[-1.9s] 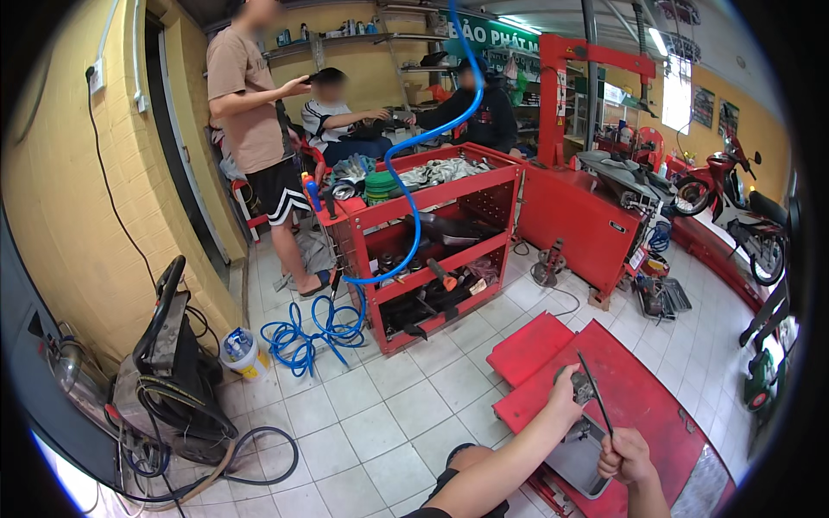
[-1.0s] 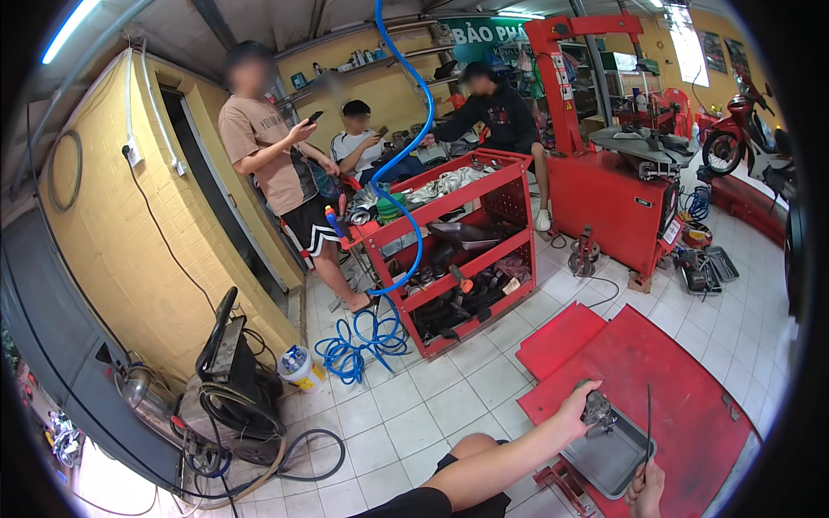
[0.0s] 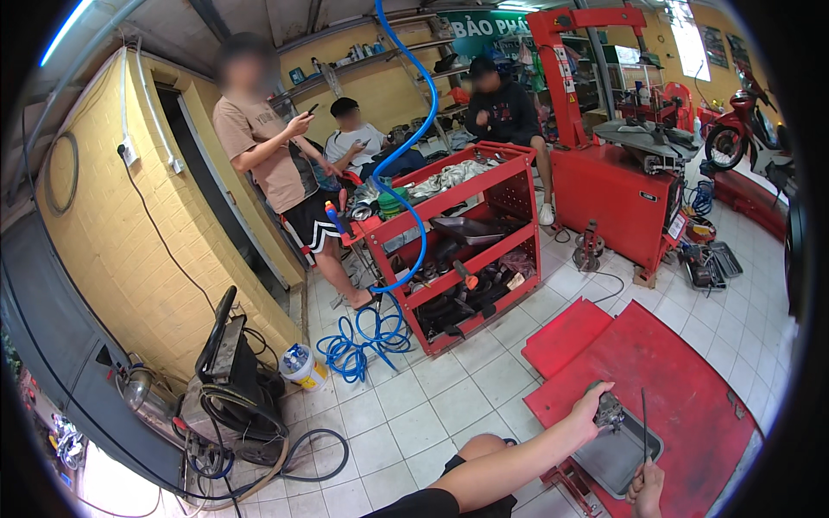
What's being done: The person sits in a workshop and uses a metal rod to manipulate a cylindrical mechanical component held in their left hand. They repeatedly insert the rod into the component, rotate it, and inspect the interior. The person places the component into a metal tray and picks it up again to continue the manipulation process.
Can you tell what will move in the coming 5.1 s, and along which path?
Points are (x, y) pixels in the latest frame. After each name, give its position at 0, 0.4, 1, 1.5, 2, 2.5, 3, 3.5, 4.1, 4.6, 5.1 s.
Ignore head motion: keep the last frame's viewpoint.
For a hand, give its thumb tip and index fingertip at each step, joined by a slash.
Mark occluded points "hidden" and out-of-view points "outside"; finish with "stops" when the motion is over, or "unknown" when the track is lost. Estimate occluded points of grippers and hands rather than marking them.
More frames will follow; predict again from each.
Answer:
long dark metal rod: (645, 435) (642, 435) (639, 436) (639, 436) (638, 436) (629, 442) (631, 444) (620, 455) (632, 440) stops
left hand: (610, 382)/(608, 391) (607, 384)/(607, 389) (608, 381)/(606, 389) (608, 382)/(605, 390) (608, 383)/(606, 390) (608, 384)/(606, 391) (603, 387)/(603, 393) (606, 392)/(606, 395) (629, 393)/(625, 401) stops

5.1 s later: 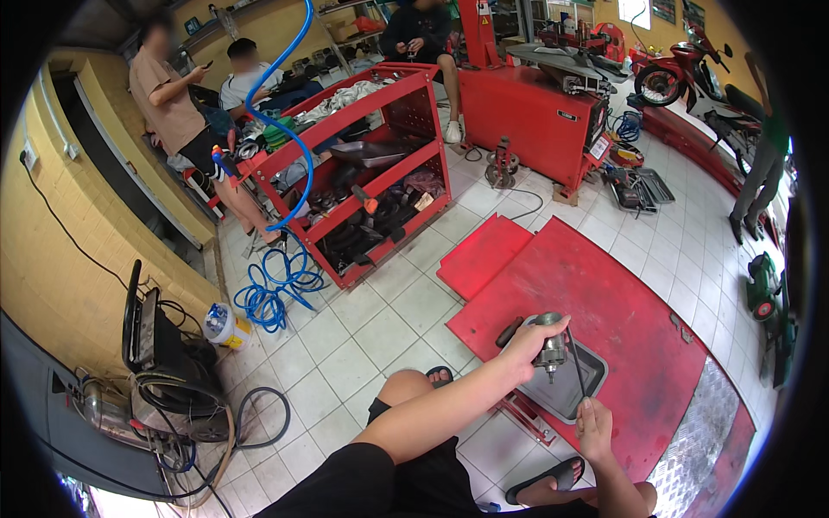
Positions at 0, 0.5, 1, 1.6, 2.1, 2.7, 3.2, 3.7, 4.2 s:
long dark metal rod: (578, 366) (578, 367) (580, 367) (581, 371) (582, 373) (642, 375) (623, 400) (629, 375) (599, 369)
left hand: (566, 317)/(564, 326) (567, 321)/(563, 328) (568, 320)/(563, 328) (568, 322)/(564, 329) (569, 324)/(564, 330) (570, 325)/(563, 332) (560, 325)/(559, 332) (562, 331)/(561, 337) (551, 307)/(561, 321)
right hand: (593, 399)/(582, 419) (595, 396)/(585, 416) (593, 397)/(582, 417) (589, 399)/(579, 419) (591, 399)/(580, 419) (635, 390)/(627, 381) (632, 384)/(635, 361) (629, 388)/(621, 378) (604, 396)/(602, 379)

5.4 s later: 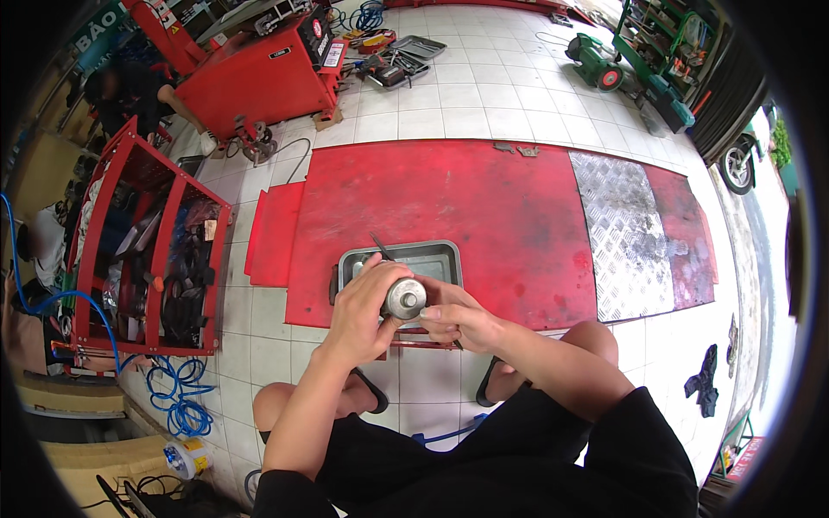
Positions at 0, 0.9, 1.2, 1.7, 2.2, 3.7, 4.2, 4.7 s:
cylindrical metal starter motor: (403, 297) (388, 295) (372, 290) (368, 290) (349, 291) (379, 279) stops
long dark metal rod: (392, 259) (412, 265) (408, 309) (401, 305) (390, 315) (426, 302) stops
left hand: (411, 313)/(409, 275) (344, 257)/(373, 259) (342, 248)/(357, 253) (340, 249)/(353, 252) (320, 250)/(332, 252) (349, 241)/(355, 241) (353, 246)/(360, 246) (354, 247)/(360, 245)
right hand: (427, 311)/(402, 285) (425, 293)/(413, 289) (428, 313)/(420, 337) (423, 312)/(416, 333) (395, 309)/(393, 329) (414, 291)/(415, 310) stops

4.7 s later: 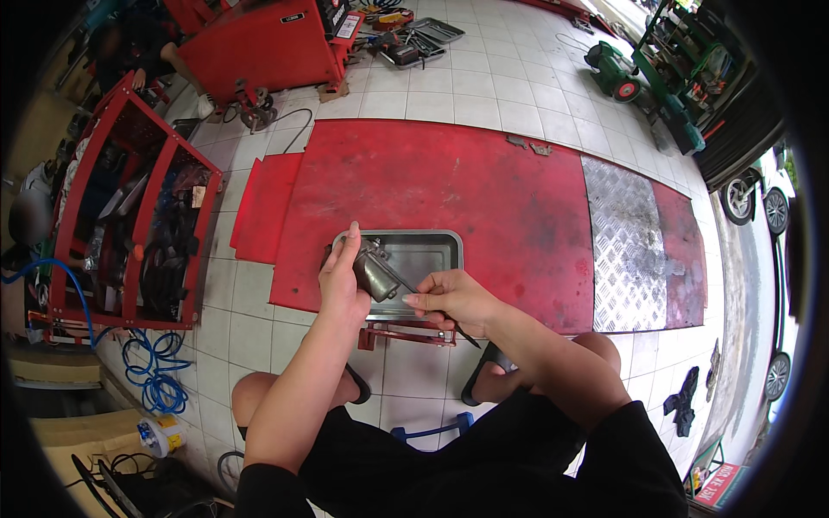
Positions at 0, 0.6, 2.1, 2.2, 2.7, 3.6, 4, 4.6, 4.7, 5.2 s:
long dark metal rod: (426, 300) (422, 306) (412, 292) (417, 307) (419, 318) (416, 323) (411, 320) (420, 311) stops
left hand: (355, 229)/(360, 227) (361, 228)/(363, 232) (361, 229)/(359, 226) (360, 232)/(358, 230) (362, 232)/(361, 233) (366, 233)/(370, 229) (373, 232)/(371, 236) (365, 231)/(361, 233) (369, 231)/(365, 234) (375, 233)/(369, 233)
right hand: (411, 288)/(413, 303) (407, 294)/(409, 303) (413, 306)/(401, 304) (409, 312)/(400, 307) (411, 322)/(406, 309) (412, 329)/(398, 315) (411, 330)/(403, 326) (418, 324)/(415, 305) (417, 323)/(414, 305) (418, 323)/(420, 311)

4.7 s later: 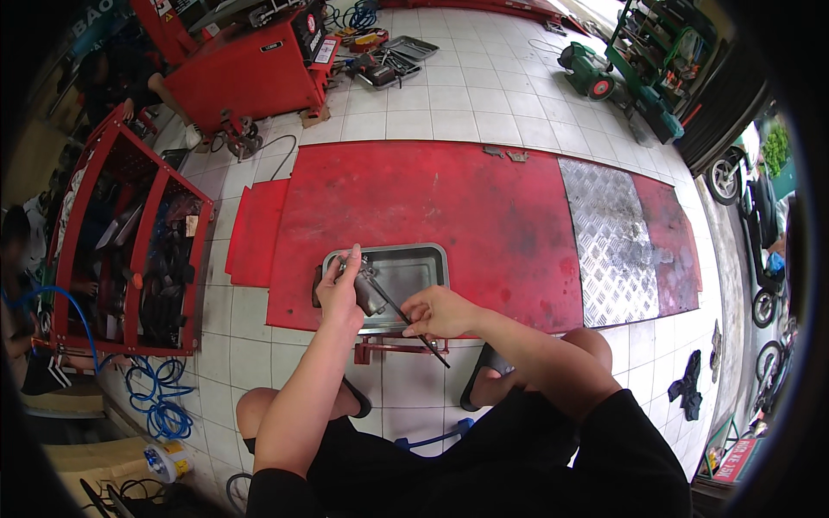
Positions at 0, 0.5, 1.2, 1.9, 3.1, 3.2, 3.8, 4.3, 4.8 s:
cylindrical metal starter motor: (368, 290) (371, 291) (371, 291) (369, 288) (344, 284) (343, 286) (358, 291) (377, 297) (352, 286)
left hand: (355, 249)/(351, 253) (360, 251)/(355, 251) (366, 252)/(359, 250) (363, 249)/(354, 247) (309, 245)/(342, 245) (310, 248)/(346, 245) (328, 258)/(354, 252) (357, 267)/(369, 263) (329, 255)/(349, 253)
right hand: (407, 333)/(403, 317) (407, 333)/(409, 322) (406, 342)/(405, 336) (410, 340)/(409, 330) (412, 306)/(400, 320) (415, 308)/(400, 322) (413, 307)/(399, 318) (412, 330)/(410, 336) (410, 345)/(405, 343)

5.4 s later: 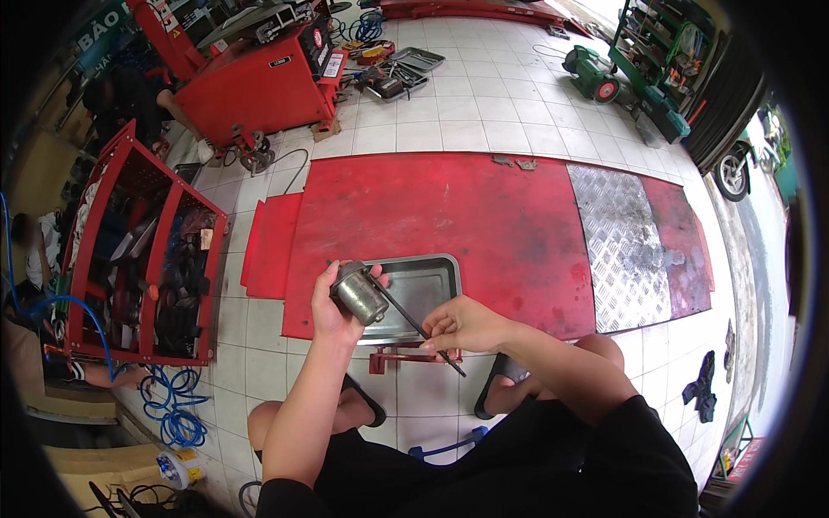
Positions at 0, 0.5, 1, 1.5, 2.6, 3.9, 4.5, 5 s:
right hand: (425, 348)/(427, 342) (426, 344)/(427, 333) (423, 354)/(413, 346) (424, 364)/(413, 349) (423, 358)/(423, 359) (425, 359)/(414, 349) stops

